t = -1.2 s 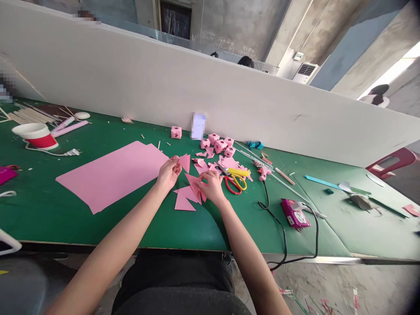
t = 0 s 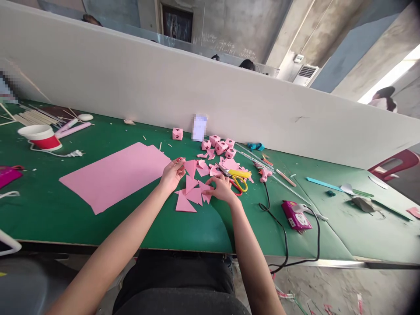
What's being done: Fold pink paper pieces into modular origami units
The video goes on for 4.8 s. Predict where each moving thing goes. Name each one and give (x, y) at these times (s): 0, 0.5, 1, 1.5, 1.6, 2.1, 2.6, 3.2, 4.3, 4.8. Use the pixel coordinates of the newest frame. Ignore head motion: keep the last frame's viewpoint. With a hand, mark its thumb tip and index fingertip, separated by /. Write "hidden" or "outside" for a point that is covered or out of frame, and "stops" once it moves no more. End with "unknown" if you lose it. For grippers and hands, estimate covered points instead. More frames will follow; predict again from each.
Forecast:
pink paper triangle: (190, 167) (190, 167) (195, 167) (200, 168) (200, 169) (201, 168) (200, 170) (197, 169) (201, 172) (200, 176)
pink paper triangle: (204, 188) (204, 190) (203, 181) (202, 178) (202, 177) (204, 174) (202, 174) (199, 173) (203, 174) (202, 177)
left hand: (186, 159)/(181, 160) (186, 159)/(181, 160) (200, 168)/(194, 165) (201, 170)/(194, 165) (200, 170)/(192, 164) (203, 170)/(198, 167) (200, 170)/(197, 165) (198, 169)/(191, 165) (206, 179)/(203, 167) (206, 182)/(203, 170)
right hand: (201, 193)/(206, 185) (208, 195)/(213, 191) (202, 177)/(204, 180) (204, 171)/(205, 179) (204, 171)/(206, 180) (200, 173)/(207, 182) (205, 171)/(208, 177) (206, 182)/(195, 174) (205, 172)/(208, 170) (204, 171)/(204, 175)

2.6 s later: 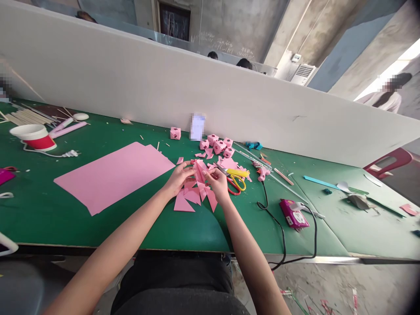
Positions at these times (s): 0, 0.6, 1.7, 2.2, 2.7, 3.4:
left hand: (198, 170)/(196, 164) (196, 169)/(190, 165) (205, 178)/(201, 167) (204, 182)/(201, 170) (201, 174)/(195, 164) (204, 173)/(197, 164)
right hand: (203, 170)/(207, 176) (204, 182)/(194, 174) (203, 171)/(207, 170) (203, 171)/(203, 174) (200, 173)/(205, 182) (216, 169)/(216, 174)

